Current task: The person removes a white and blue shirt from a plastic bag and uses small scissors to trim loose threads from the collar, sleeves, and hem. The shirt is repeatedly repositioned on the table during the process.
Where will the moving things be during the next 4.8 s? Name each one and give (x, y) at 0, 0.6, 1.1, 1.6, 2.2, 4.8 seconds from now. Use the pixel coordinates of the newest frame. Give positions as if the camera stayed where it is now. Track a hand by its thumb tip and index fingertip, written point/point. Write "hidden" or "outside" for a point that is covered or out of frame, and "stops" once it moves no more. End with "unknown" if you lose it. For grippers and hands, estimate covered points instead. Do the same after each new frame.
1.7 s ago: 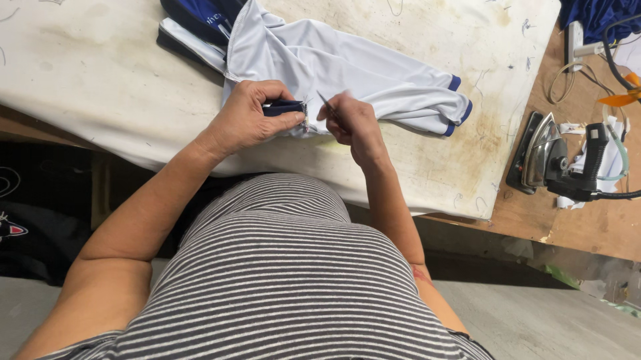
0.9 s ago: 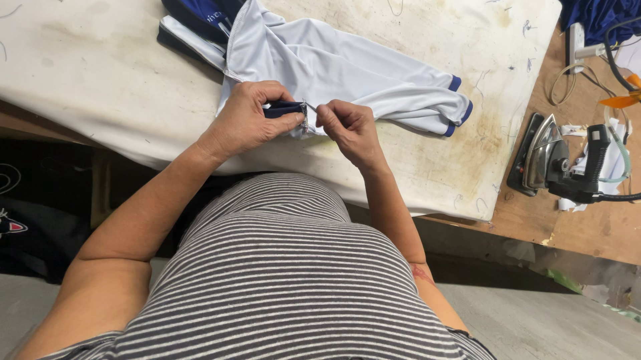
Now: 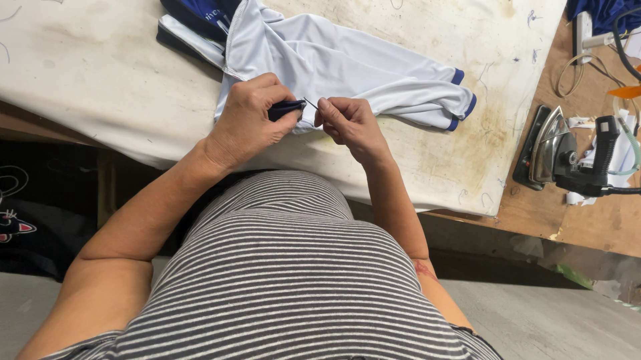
white and blue shirt: (320, 63) (321, 64) (319, 64) (317, 69) (327, 74) (325, 74)
small thread scissors: (314, 106) (310, 107) (337, 100) (329, 86) (324, 113) (392, 120)
left hand: (297, 112)/(293, 108) (297, 114)/(293, 109) (282, 111)/(279, 103) (301, 114)/(298, 105) (308, 119)/(312, 107) (142, 109)/(122, 80)
right hand: (321, 102)/(319, 126) (317, 102)/(315, 126) (318, 108)/(319, 104) (317, 94)/(316, 99) (332, 115)/(334, 129) (393, 117)/(387, 100)

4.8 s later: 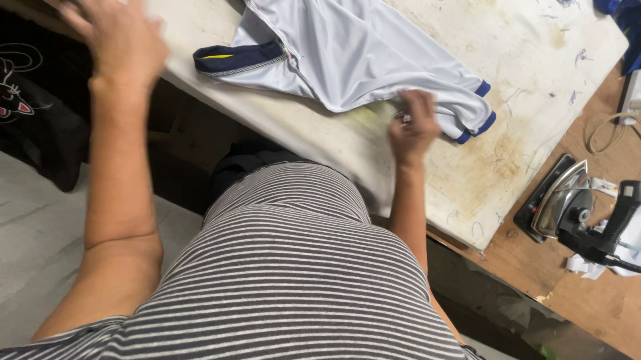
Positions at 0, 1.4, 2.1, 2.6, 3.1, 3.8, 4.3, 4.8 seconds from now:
white and blue shirt: (351, 50) (332, 86) (324, 74) (327, 72) (361, 53) (364, 44) (360, 62) (367, 66)
small thread scissors: (405, 117) (472, 140) (487, 122) (456, 140) (499, 155) (369, 77) (381, 125) (362, 123)
left hand: (164, 29)/outside (299, 121)/(313, 108) (280, 61)/(287, 49) (312, 59)/(307, 34) (263, 45)/(281, 47) (302, 51)/(298, 33) (274, 105)/(285, 104) (326, 117)/(312, 107)
right hand: (407, 116)/(404, 95) (468, 127)/(468, 124) (477, 122)/(481, 117) (443, 140)/(458, 140) (504, 156)/(505, 149) (352, 80)/(353, 79) (395, 122)/(388, 106) (362, 92)/(349, 80)

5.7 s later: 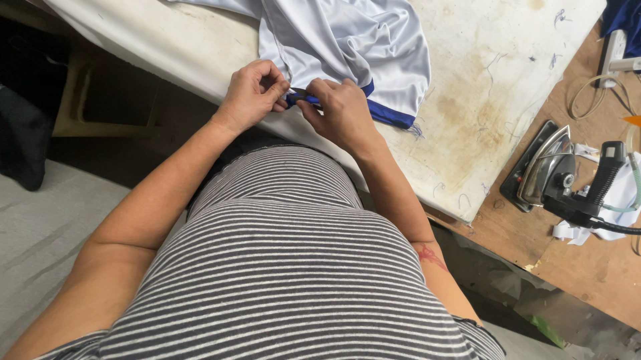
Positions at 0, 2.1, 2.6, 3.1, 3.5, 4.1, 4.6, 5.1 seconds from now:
white and blue shirt: (346, 48) (301, 52) (289, 27) outside (263, 0) (261, 1) outside outside
small thread scissors: (303, 94) (435, 110) (388, 135) (358, 63) (333, 73) (311, 76) (313, 72) (334, 75)
right hand: (299, 104)/(315, 100) (423, 111)/(428, 110) (373, 129)/(377, 128) (350, 67)/(351, 70) (337, 76)/(334, 82) (316, 78)/(320, 88) (316, 77)/(319, 88) (331, 78)/(329, 76)

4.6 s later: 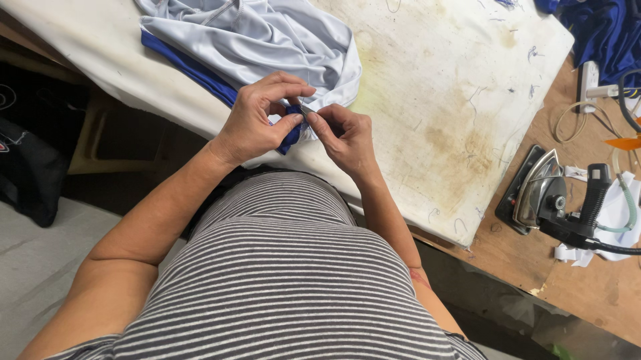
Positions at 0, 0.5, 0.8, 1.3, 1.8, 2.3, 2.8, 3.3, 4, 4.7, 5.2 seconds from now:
small thread scissors: (306, 111) (326, 113) (320, 108) (330, 101) (348, 88) (323, 115) (322, 117) (340, 115) (366, 92) (339, 92) (345, 85)
left hand: (301, 117)/(313, 94) (306, 122)/(319, 80) (306, 131)/(325, 78) (305, 122)/(297, 83) (299, 124)/(320, 116) (300, 124)/(329, 97) (301, 123)/(329, 96) (300, 122)/(329, 84) (299, 114)/(315, 70) (299, 106)/(314, 55) (297, 112)/(316, 104)
right hand: (310, 115)/(313, 124) (324, 116)/(322, 113) (310, 118)/(310, 112) (313, 115)/(315, 109) (325, 97)/(329, 94) (329, 119)/(327, 130) (325, 121)/(324, 132) (323, 122)/(324, 114) (340, 97)/(338, 98) (310, 100)/(311, 100) (329, 80)/(331, 82)

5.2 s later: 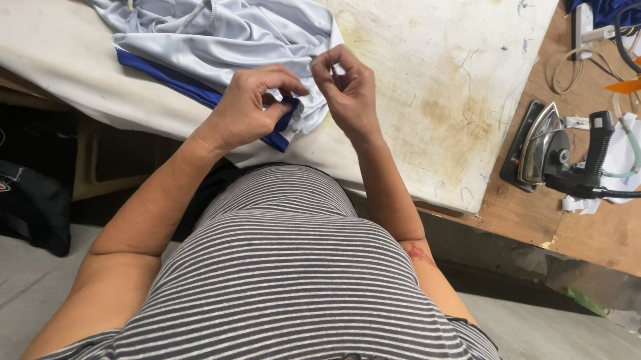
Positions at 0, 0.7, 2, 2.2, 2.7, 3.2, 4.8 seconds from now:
white and blue shirt: (228, 50) (232, 49) (230, 45) (228, 37) (225, 33) (227, 34) (251, 44)
small thread scissors: (334, 72) (305, 94) (321, 69) (327, 60) (345, 46) (316, 84) (446, 103)
left hand: (289, 108)/(307, 97) (291, 95)/(306, 75) (293, 94)/(291, 56) (295, 94)/(298, 79) (285, 98)/(309, 71) (289, 103)/(313, 69) (59, 19)/(29, 9)
right hand: (317, 70)/(319, 71) (311, 96)/(318, 102) (303, 76)/(303, 76) (308, 69)/(306, 70) (343, 47)/(330, 57) (320, 81)/(319, 104) (432, 98)/(430, 100)

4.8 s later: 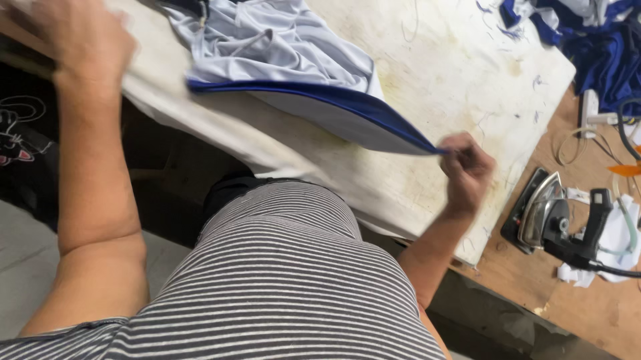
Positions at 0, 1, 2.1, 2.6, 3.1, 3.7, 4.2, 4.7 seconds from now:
white and blue shirt: (290, 70) (392, 2) (296, 76) (300, 87) (302, 89) (299, 120) (294, 118) (301, 101)
small thread scissors: (461, 155) hidden (417, 169) (455, 142) (430, 91) (423, 141) (456, 187) (459, 192)
left hand: (126, 18)/(102, 5) outside (195, 61)/(186, 45) (239, 23)/(245, 15) outside (227, 49)/(238, 55) (194, 132)/(177, 126) (261, 47)/(252, 22)
right hand: (448, 148)/(446, 150) outside (399, 166)/(404, 160) (436, 138)/(447, 131) (411, 81)/(414, 82) (414, 149)/(415, 139) (439, 187)/(466, 182) (401, 168)/(404, 149)

